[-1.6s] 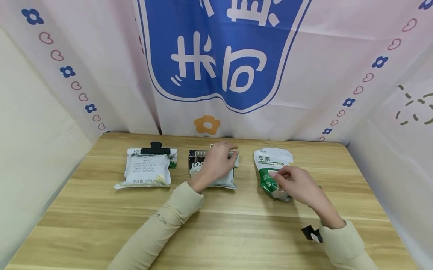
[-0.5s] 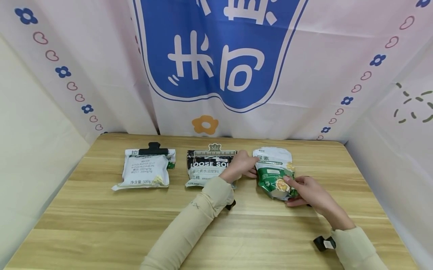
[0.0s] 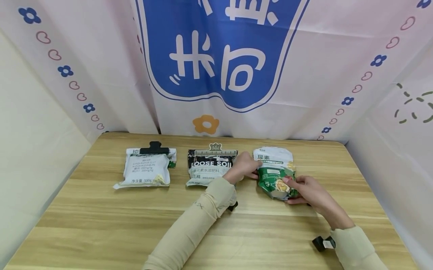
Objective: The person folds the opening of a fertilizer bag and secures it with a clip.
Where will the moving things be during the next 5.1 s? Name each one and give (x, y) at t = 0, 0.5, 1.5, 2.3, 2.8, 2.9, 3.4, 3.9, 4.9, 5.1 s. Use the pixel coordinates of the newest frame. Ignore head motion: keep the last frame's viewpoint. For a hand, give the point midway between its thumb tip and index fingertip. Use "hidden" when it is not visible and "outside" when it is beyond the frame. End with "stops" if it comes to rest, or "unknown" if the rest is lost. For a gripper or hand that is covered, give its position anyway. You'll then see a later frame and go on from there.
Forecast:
green and white fertilizer bag: (275, 173) (275, 169) (262, 170) (238, 187) (224, 200) (223, 202) (220, 207) (219, 208) (219, 205) (219, 204)
left hand: (253, 166) (254, 160) (238, 160) (216, 180) (203, 199) (203, 199) (201, 201) (199, 202) (197, 198) (196, 196)
right hand: (278, 182) (278, 180) (261, 185) (234, 199) (225, 205) (224, 205) (221, 210) (225, 210) (226, 194) (228, 194)

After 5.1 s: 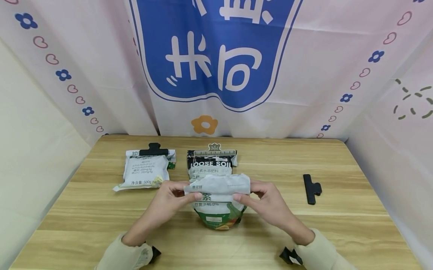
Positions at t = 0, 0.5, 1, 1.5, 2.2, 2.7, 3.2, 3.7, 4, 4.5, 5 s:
green and white fertilizer bag: (218, 204) (218, 203) (217, 203) (218, 202) (218, 210) (218, 212) (221, 210) stops
left hand: (195, 197) (195, 194) (194, 182) (198, 191) (198, 202) (197, 203) (198, 205) (198, 213) (199, 215) (197, 212) (197, 212)
right hand: (227, 194) (229, 194) (230, 185) (228, 196) (226, 203) (229, 203) (232, 203) (260, 186) (280, 179) (303, 176) (310, 179)

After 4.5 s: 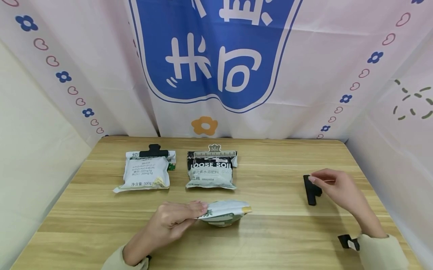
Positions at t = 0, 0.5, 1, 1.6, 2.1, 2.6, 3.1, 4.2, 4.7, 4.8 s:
black plastic bag clip: (311, 190) (311, 190) (310, 191) (311, 191) (310, 191) (307, 188) (297, 183) (277, 178) (261, 183) (258, 184)
right hand: (303, 177) (310, 180) (308, 187) (308, 188) (307, 186) (304, 179) (295, 179) (274, 173) (261, 178) (258, 180)

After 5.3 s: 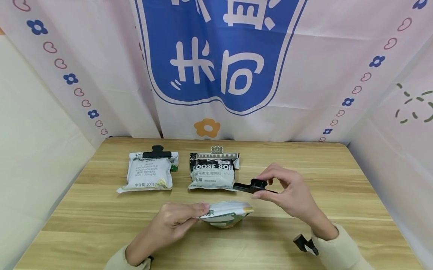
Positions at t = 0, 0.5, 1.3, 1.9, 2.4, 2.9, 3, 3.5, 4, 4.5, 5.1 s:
green and white fertilizer bag: (225, 214) (225, 214) (221, 214) (218, 213) (217, 214) (216, 215) (216, 215) (223, 216) stops
black plastic bag clip: (254, 188) (248, 195) (228, 219) (222, 217) (224, 215) (225, 214) (226, 213) (226, 212) (226, 211) (225, 209) (228, 205)
right hand: (249, 189) (241, 199) (224, 222) (218, 222) (218, 219) (216, 218) (216, 216) (224, 209) (235, 211) (227, 220) (224, 220)

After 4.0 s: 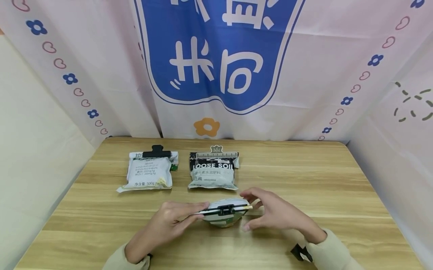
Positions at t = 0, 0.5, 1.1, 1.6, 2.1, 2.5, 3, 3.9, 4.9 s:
green and white fertilizer bag: (224, 214) (224, 214) (225, 214) (234, 207) (253, 196) (266, 186) (275, 178) stops
black plastic bag clip: (225, 209) (225, 208) (228, 204) (239, 193) (260, 180) (270, 164) (279, 152) (278, 156) (276, 158)
left hand: (200, 211) (200, 212) (201, 207) (211, 196) (230, 181) (241, 167) (252, 154) (254, 154) (255, 162)
right hand: (235, 210) (227, 219) (224, 218) (235, 211) (253, 200) (270, 201) (280, 190) (280, 186) (279, 181)

